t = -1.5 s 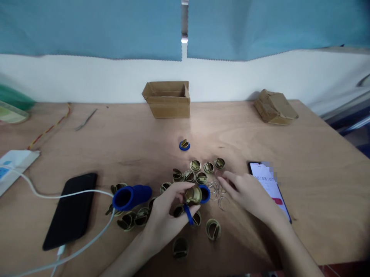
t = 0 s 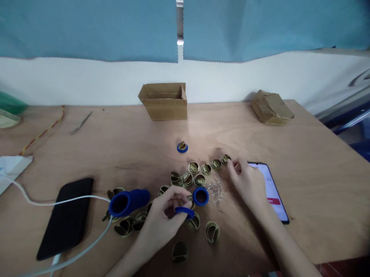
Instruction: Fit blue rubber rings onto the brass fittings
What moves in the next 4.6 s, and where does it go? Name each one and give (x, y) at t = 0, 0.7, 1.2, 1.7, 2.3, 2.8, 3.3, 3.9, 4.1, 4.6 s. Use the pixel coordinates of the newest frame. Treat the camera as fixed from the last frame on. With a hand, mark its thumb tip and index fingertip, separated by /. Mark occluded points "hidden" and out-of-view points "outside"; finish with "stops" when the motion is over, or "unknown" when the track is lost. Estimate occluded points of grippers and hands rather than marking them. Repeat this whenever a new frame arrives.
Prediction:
blue rubber ring: (184, 212) (197, 198) (201, 196) (200, 201) stops
brass fitting: (182, 145) (182, 145) (182, 145) (180, 147) (187, 196) (190, 204) (189, 200) stops
blue rubber ring: (182, 148) (182, 148) (182, 148) (180, 150) (184, 200) (187, 198) (187, 192) (187, 193) (187, 193) (190, 196)
left hand: (189, 203)/(190, 199) (194, 204)/(192, 194) (192, 203)/(199, 191) (194, 207)/(200, 197) (181, 198)/(183, 179) (192, 207)/(191, 188) (197, 211)/(194, 186) (194, 209)/(195, 187) stops
right hand: (229, 163)/(231, 169) (204, 195)/(201, 195) (205, 192)/(205, 193) (187, 146)/(180, 145) (198, 197)/(194, 201) (200, 200)/(191, 194) (198, 197)/(195, 189) (198, 199)/(193, 191) (197, 198)/(191, 191) (200, 196)/(196, 196)

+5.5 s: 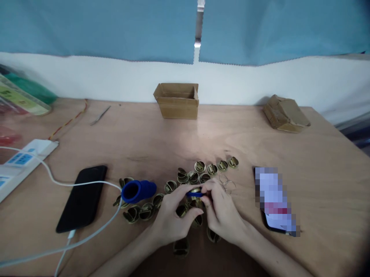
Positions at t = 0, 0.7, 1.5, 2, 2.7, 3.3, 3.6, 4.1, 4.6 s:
brass fitting: (195, 193) (196, 190) (200, 200) (210, 183) (197, 191) (197, 189) (197, 189) (197, 189) (199, 197)
blue rubber ring: (195, 195) (195, 196) (198, 204) (191, 197) (186, 206) (187, 206) (188, 207) (188, 207) (192, 211)
left hand: (197, 207)/(201, 189) (192, 199)/(198, 181) (195, 201)/(190, 203) (190, 194)/(186, 195) (200, 202)/(197, 187) (197, 199)/(197, 188) (197, 200)/(198, 188) (198, 202)/(197, 187) (198, 204)/(207, 188)
right hand: (206, 195)/(201, 197) (205, 195)/(206, 190) (203, 202)/(214, 203) (214, 184)/(221, 191) (203, 201)/(197, 198) (200, 200)/(198, 197) (200, 201)/(201, 204) (203, 200)/(205, 203) (204, 203)/(208, 209)

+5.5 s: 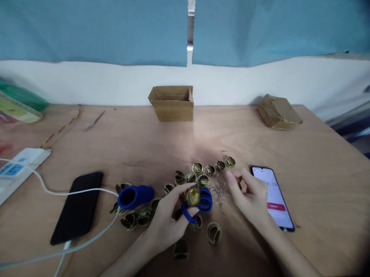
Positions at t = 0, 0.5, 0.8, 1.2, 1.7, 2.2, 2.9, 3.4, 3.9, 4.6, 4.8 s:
blue rubber ring: (205, 203) (210, 217) stops
brass fitting: (193, 196) (193, 200) (197, 204) (197, 203) (206, 188) (241, 177) (238, 173) stops
blue rubber ring: (188, 215) (193, 219) (197, 220) (197, 218) (195, 216) (192, 215) (190, 213) (189, 212) (191, 200) (198, 195) (202, 196)
left hand: (193, 204)/(195, 186) (196, 208)/(198, 190) (199, 210)/(199, 196) (199, 208)/(199, 194) (196, 205)/(198, 189) (193, 205)/(201, 198) (190, 203)/(199, 200) (188, 201)/(196, 199) (191, 197)/(188, 187) (194, 202)/(194, 190) (197, 205)/(197, 193)
right hand: (228, 173)/(231, 185) (224, 175)/(227, 181) (211, 183)/(215, 192) (203, 196)/(206, 205) (213, 179)/(216, 192) (247, 172)/(241, 170) (248, 170)/(243, 171) (248, 166)/(244, 171) (204, 204)/(202, 202) (207, 190)/(201, 186) (207, 199)/(203, 194)

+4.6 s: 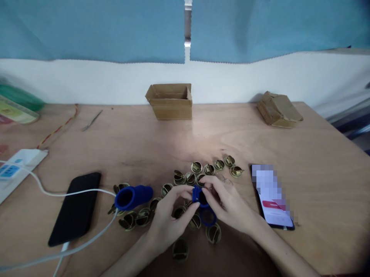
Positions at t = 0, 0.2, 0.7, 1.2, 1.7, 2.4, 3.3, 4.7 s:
blue rubber ring: (197, 195) (200, 196) (203, 201) stops
left hand: (193, 202)/(192, 190) (196, 205)/(195, 193) (195, 203)/(189, 197) (186, 191)/(190, 191) stops
right hand: (206, 190)/(199, 186) (206, 200)/(201, 195) (199, 210)/(197, 196) (204, 205)/(200, 190) (202, 208)/(200, 192) (203, 203)/(199, 194) (204, 202)/(204, 196) (203, 205)/(199, 194)

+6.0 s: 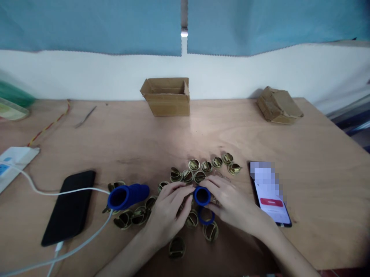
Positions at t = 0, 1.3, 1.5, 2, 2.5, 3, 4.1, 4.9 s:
right hand: (205, 200)/(200, 193) (204, 204)/(200, 192) (201, 212)/(199, 192) (198, 207)/(201, 188) (196, 204)/(204, 193) (197, 203)/(202, 194) (197, 200)/(203, 193) (197, 198)/(203, 194)

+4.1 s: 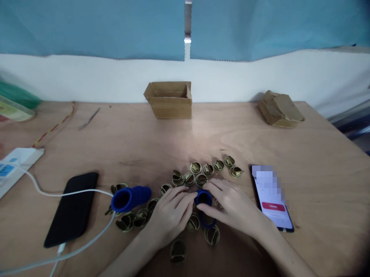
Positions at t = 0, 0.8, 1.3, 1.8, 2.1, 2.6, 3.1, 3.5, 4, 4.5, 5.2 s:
left hand: (190, 200)/(197, 195) (190, 200)/(197, 195) (191, 200)/(198, 196) (191, 200)/(197, 196) (191, 200)/(198, 196) (191, 200)/(198, 196) (190, 200)/(197, 195) (191, 200)/(197, 196) (194, 204)/(198, 194) (197, 206)/(200, 193) (195, 204)/(200, 191)
right hand: (199, 203)/(205, 196) (199, 202)/(205, 197) (199, 201)/(205, 197) (199, 202)/(205, 196) (199, 202)/(205, 196) (199, 202)/(206, 197) (199, 202)/(205, 196) (200, 201)/(203, 194) (209, 192)/(208, 194) (207, 192)/(206, 196) (212, 187)/(209, 191)

